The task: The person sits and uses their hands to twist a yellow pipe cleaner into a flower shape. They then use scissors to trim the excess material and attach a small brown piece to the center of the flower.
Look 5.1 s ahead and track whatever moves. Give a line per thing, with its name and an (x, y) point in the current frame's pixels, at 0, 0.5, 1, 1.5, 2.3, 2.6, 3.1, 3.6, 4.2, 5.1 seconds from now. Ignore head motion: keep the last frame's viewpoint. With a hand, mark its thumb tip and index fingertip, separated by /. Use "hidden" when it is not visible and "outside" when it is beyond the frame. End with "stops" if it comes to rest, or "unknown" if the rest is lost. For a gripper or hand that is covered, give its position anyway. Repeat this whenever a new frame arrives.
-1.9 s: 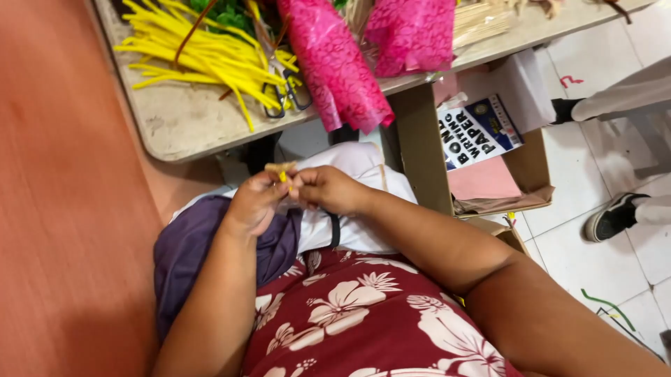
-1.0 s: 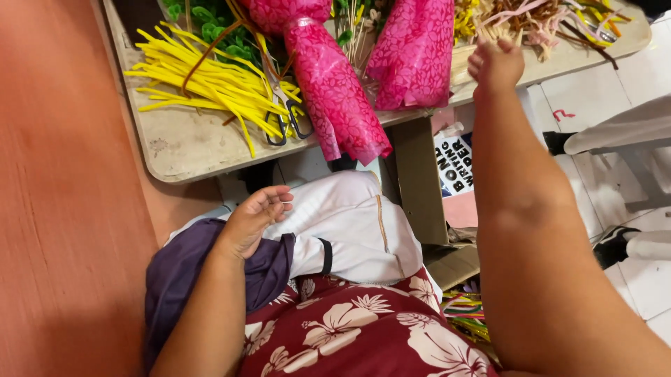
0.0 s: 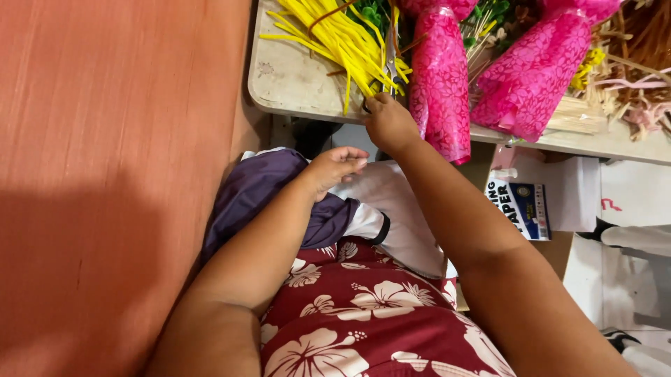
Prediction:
long yellow pipe cleaner: hidden hidden hidden hidden hidden hidden (358, 89) (375, 65) (405, 68) (499, 169)
left hand: (365, 163)/(365, 157) (350, 132)/(352, 128) (365, 111)/(366, 103) (360, 98)/(358, 95) (360, 88)/(359, 89) (363, 81)/(366, 79) (336, 110)/(333, 104) (364, 88)/(367, 79) (349, 121)/(358, 94) (447, 164)/(460, 145)
right hand: (366, 121)/(368, 102) (387, 100)/(390, 82) (372, 117)/(376, 99) (362, 128)/(366, 111) (350, 135)/(351, 122) (351, 137)/(351, 121) (375, 187)/(373, 168) (367, 201)/(366, 190) (382, 187)/(379, 176) (450, 267)/(443, 260)

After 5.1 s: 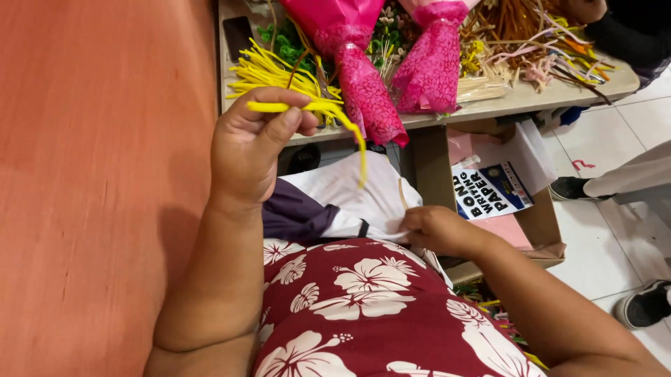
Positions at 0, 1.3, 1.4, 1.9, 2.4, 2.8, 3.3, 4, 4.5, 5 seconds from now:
long yellow pipe cleaner: (333, 110) (332, 155) (331, 152) (341, 157) (372, 143) (367, 137) (417, 166) (408, 163) (413, 160) (398, 192)
left hand: (296, 116)/(298, 101) (291, 108)/(303, 104) (285, 105)/(294, 102) (269, 93)/(284, 95) (297, 92)/(311, 92) (305, 97)/(315, 105) (407, 176)/(406, 168) (395, 176)/(401, 165) (400, 176)/(402, 168) (408, 174)/(407, 167)
right hand: (410, 241)/(403, 237) (402, 238)/(390, 231) (409, 230)/(396, 224) (422, 213)/(419, 207) (456, 184)/(458, 182) (450, 185)/(455, 179) (423, 177)/(433, 152) (425, 170)/(423, 150) (429, 164)/(433, 156) (432, 165)/(432, 153)

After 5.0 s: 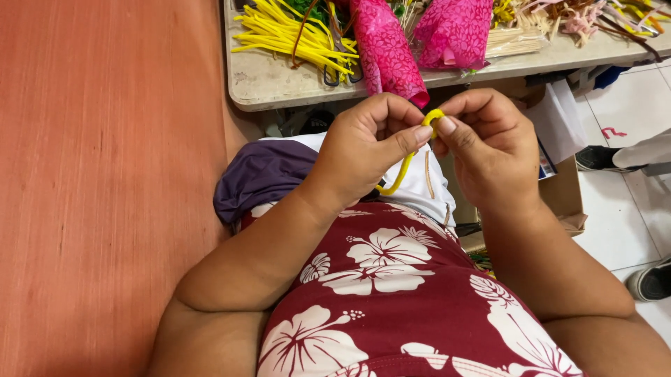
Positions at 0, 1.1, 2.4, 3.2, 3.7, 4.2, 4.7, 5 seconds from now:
long yellow pipe cleaner: (410, 157) (440, 135) (444, 131) (440, 148) (441, 150) (442, 146) (319, 155) (446, 150)
left hand: (422, 137)/(421, 129) (426, 141)/(442, 134) (429, 150)/(435, 136) (424, 151)/(427, 146) (427, 152)/(427, 146) (425, 148)/(424, 147) (432, 152)/(431, 148) (427, 156)/(429, 157)
right hand: (449, 126)/(450, 112) (449, 135)/(459, 136) (445, 130)/(461, 130) (444, 142)/(446, 133) (446, 163)/(456, 141) (468, 166)/(500, 114) (456, 152)/(455, 142) (443, 153)/(449, 145)

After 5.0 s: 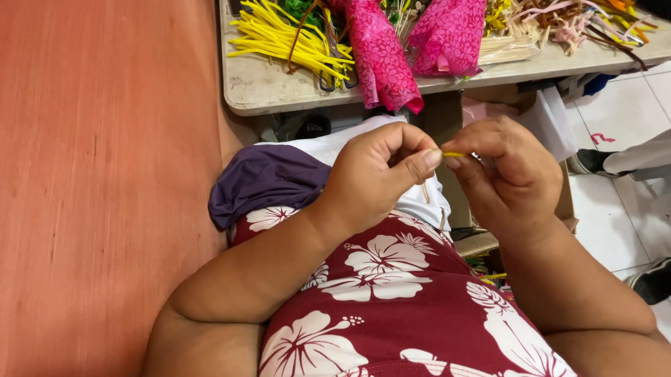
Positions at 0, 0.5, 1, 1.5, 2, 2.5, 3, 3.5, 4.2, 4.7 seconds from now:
long yellow pipe cleaner: (450, 155) (449, 136) (444, 141) (439, 160) (440, 165) (433, 139) (424, 158) (421, 148) (412, 135) (414, 129)
left hand: (431, 160)/(434, 161) (436, 155)/(432, 150) (433, 161)/(428, 156) (430, 154)/(432, 143) (431, 167)/(433, 157) (425, 154)/(425, 146) (416, 155)/(418, 149) (409, 140)/(414, 135) (400, 126)/(401, 123) (399, 125)/(401, 119)
right hand: (447, 158)/(453, 150) (453, 150)/(473, 136) (451, 159)/(470, 153) (459, 148)/(470, 133) (459, 153)/(457, 140) (444, 143)/(459, 114) (432, 148)/(434, 132) (432, 139)/(436, 101) (409, 150)/(419, 125) (415, 134)/(422, 124)

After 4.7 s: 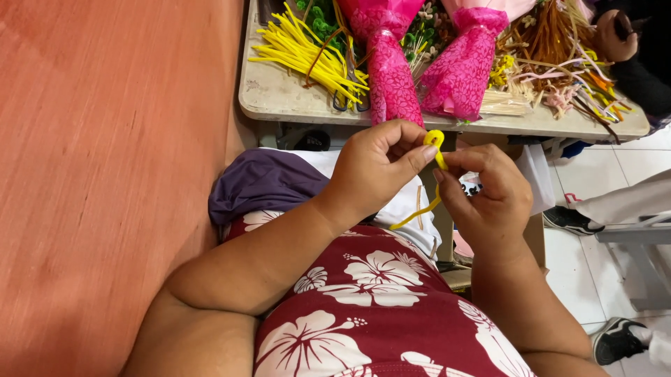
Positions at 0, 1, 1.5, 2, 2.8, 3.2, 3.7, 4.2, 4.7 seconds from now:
long yellow pipe cleaner: (439, 160) (436, 150) (438, 149) (441, 152) (447, 160) (446, 163) (444, 176) (439, 186) (450, 165)
left hand: (427, 154)/(429, 150) (430, 164)/(434, 158) (433, 163)/(439, 157) (435, 165)/(438, 159) (442, 177)/(437, 171) (440, 179)/(437, 173) (437, 192)/(440, 185) (432, 193)/(430, 186) (443, 180)/(444, 176)
right hand: (438, 165)/(446, 157) (449, 144)/(451, 140) (451, 154)/(454, 147) (458, 158)/(469, 143) (456, 169)/(469, 153) (455, 173)/(471, 157) (458, 184)/(455, 167) (457, 190)/(456, 182) (467, 180)/(493, 146)

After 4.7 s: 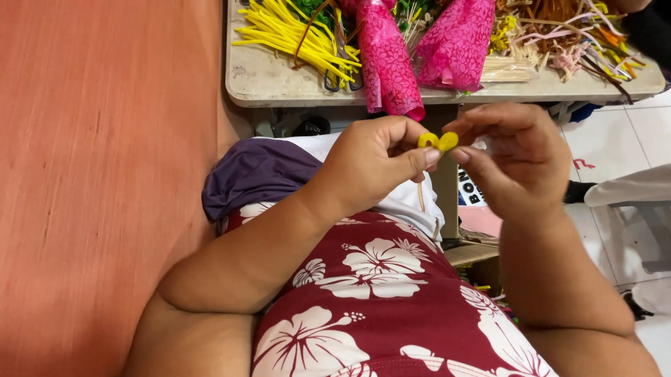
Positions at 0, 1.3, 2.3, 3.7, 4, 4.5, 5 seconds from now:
long yellow pipe cleaner: (437, 142) (423, 145) (416, 154) (410, 170) (404, 161) (450, 108) (443, 112)
left hand: (431, 160)/(432, 155) (421, 158)/(422, 151) (413, 132)/(417, 126) (420, 141)/(425, 133) (427, 143)/(425, 135) (427, 144)/(422, 134) (415, 145)/(418, 136)
right hand: (457, 157)/(483, 119) (440, 156)/(454, 143) (433, 136)/(440, 136) (432, 132)/(443, 142) (442, 144)/(454, 138) (448, 147)/(440, 145) (441, 130)/(443, 125)

